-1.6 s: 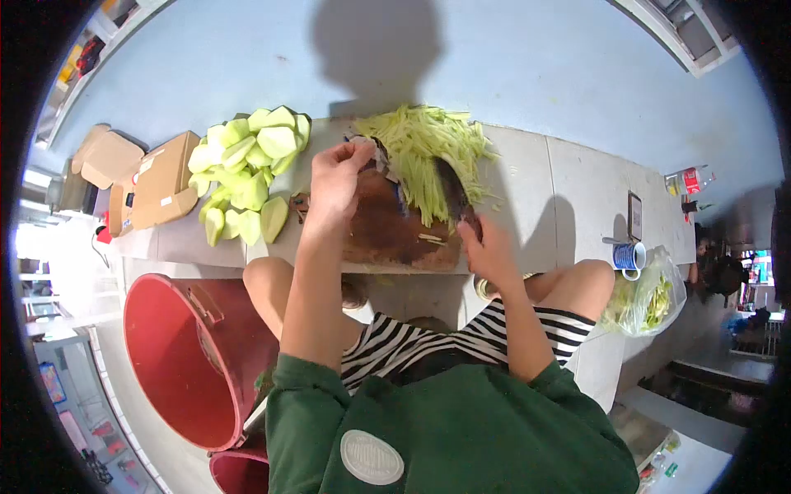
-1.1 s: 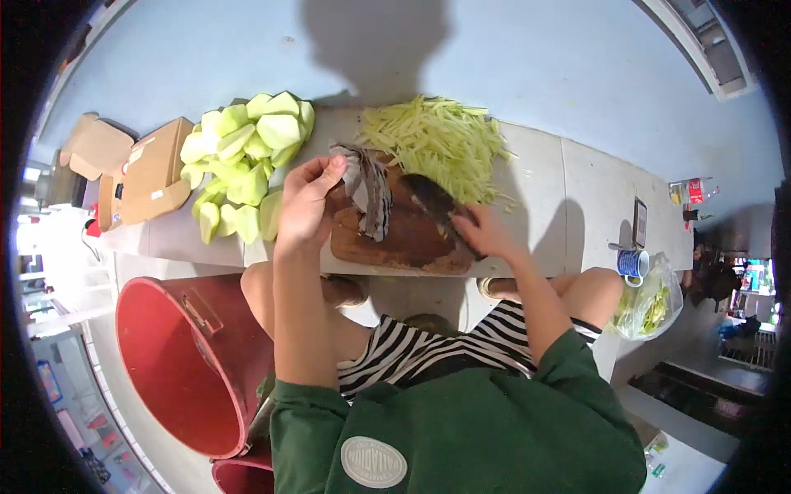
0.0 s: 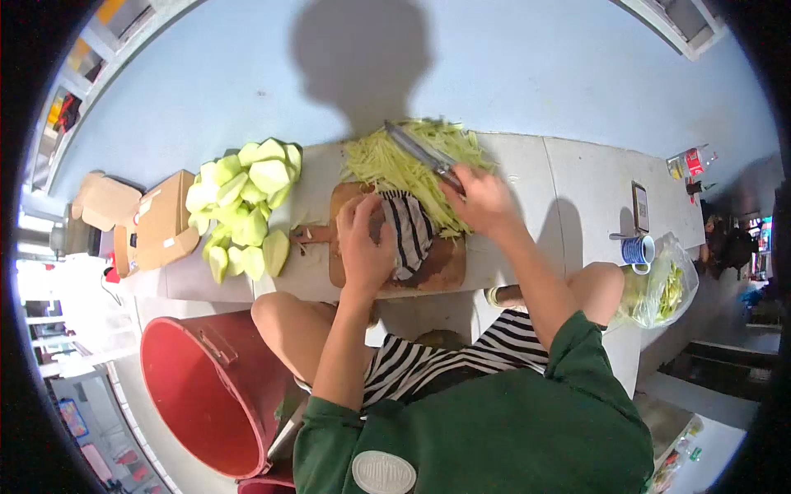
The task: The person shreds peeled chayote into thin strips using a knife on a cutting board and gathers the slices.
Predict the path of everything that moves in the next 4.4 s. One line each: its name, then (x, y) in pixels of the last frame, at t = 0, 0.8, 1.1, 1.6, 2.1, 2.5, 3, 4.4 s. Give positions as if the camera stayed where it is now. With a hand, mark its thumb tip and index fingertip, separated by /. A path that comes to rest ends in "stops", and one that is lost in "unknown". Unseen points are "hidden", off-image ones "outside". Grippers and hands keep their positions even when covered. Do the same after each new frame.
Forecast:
cleaver with wooden handle: (421, 152) (474, 171) (477, 166) (465, 138) (454, 156) (450, 163) (462, 148) (473, 146)
pile of shredded chayote: (414, 169) (432, 179) (425, 173) stops
left hand: (382, 225)/(380, 203) (386, 155)/(419, 118) (408, 180)/(451, 149) (357, 185)/(360, 171) (420, 165)/(414, 161) (409, 163)/(411, 161) (402, 171)/(398, 163) (409, 160)/(415, 158)
right hand: (446, 187)/(458, 176) (489, 204)/(487, 180) (494, 201)/(490, 177) (496, 182)/(497, 166) (490, 160)/(479, 170) (484, 168)/(476, 179) (488, 173)/(484, 173) (495, 174)/(495, 168)

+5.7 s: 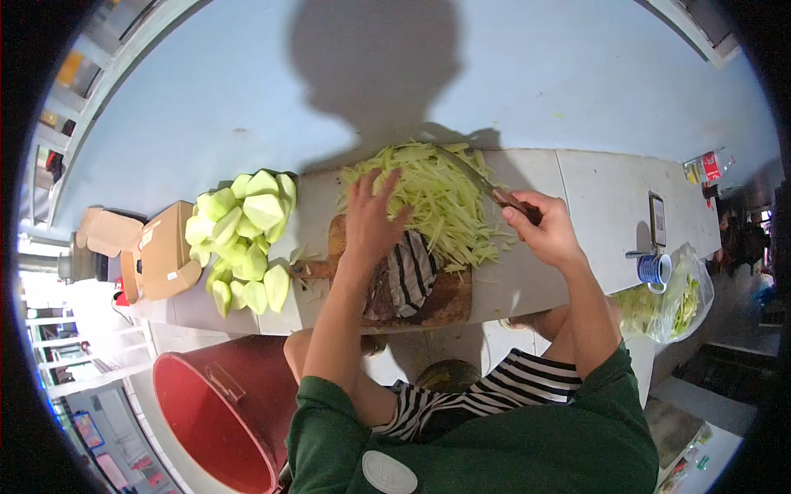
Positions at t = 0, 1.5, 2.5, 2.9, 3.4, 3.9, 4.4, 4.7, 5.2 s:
cleaver with wooden handle: (477, 178) (501, 168) (489, 184) (505, 182) (507, 179) (512, 174) (510, 172) (510, 176) (503, 178)
handful of chayote strips: (381, 185) (365, 168) hidden hidden hidden hidden hidden hidden hidden
handful of chayote strips: hidden hidden hidden hidden (428, 178) (436, 177) (419, 151) (372, 133) (169, 365)
left hand: (398, 207)/(390, 172) (365, 190)/(351, 157) (233, 401)/(229, 393) (188, 361)/(178, 358) (441, 227)/(460, 174) (438, 227)/(463, 185) (428, 167)/(435, 141) (389, 145)/(373, 123) (161, 361)/(151, 350)
right hand: (504, 213)/(505, 202) (531, 208)/(531, 204) (521, 217)/(520, 214) (528, 213)/(529, 212) (531, 212)/(533, 207) (532, 207)/(539, 200) (533, 206)/(538, 200) (532, 209)/(537, 201) (530, 210)/(533, 204)

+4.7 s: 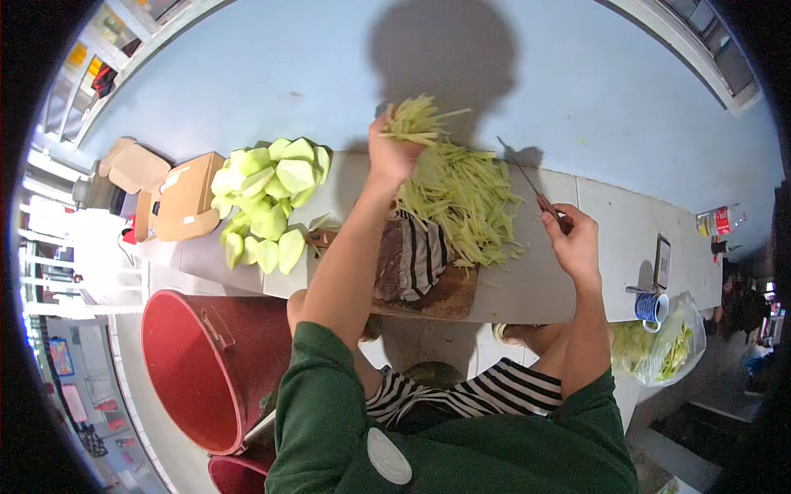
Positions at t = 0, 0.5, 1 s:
handful of chayote strips: (415, 121) (167, 299) (215, 365)
left hand: (429, 134)/(419, 112) (159, 292)/(152, 280) (207, 345)/(207, 352)

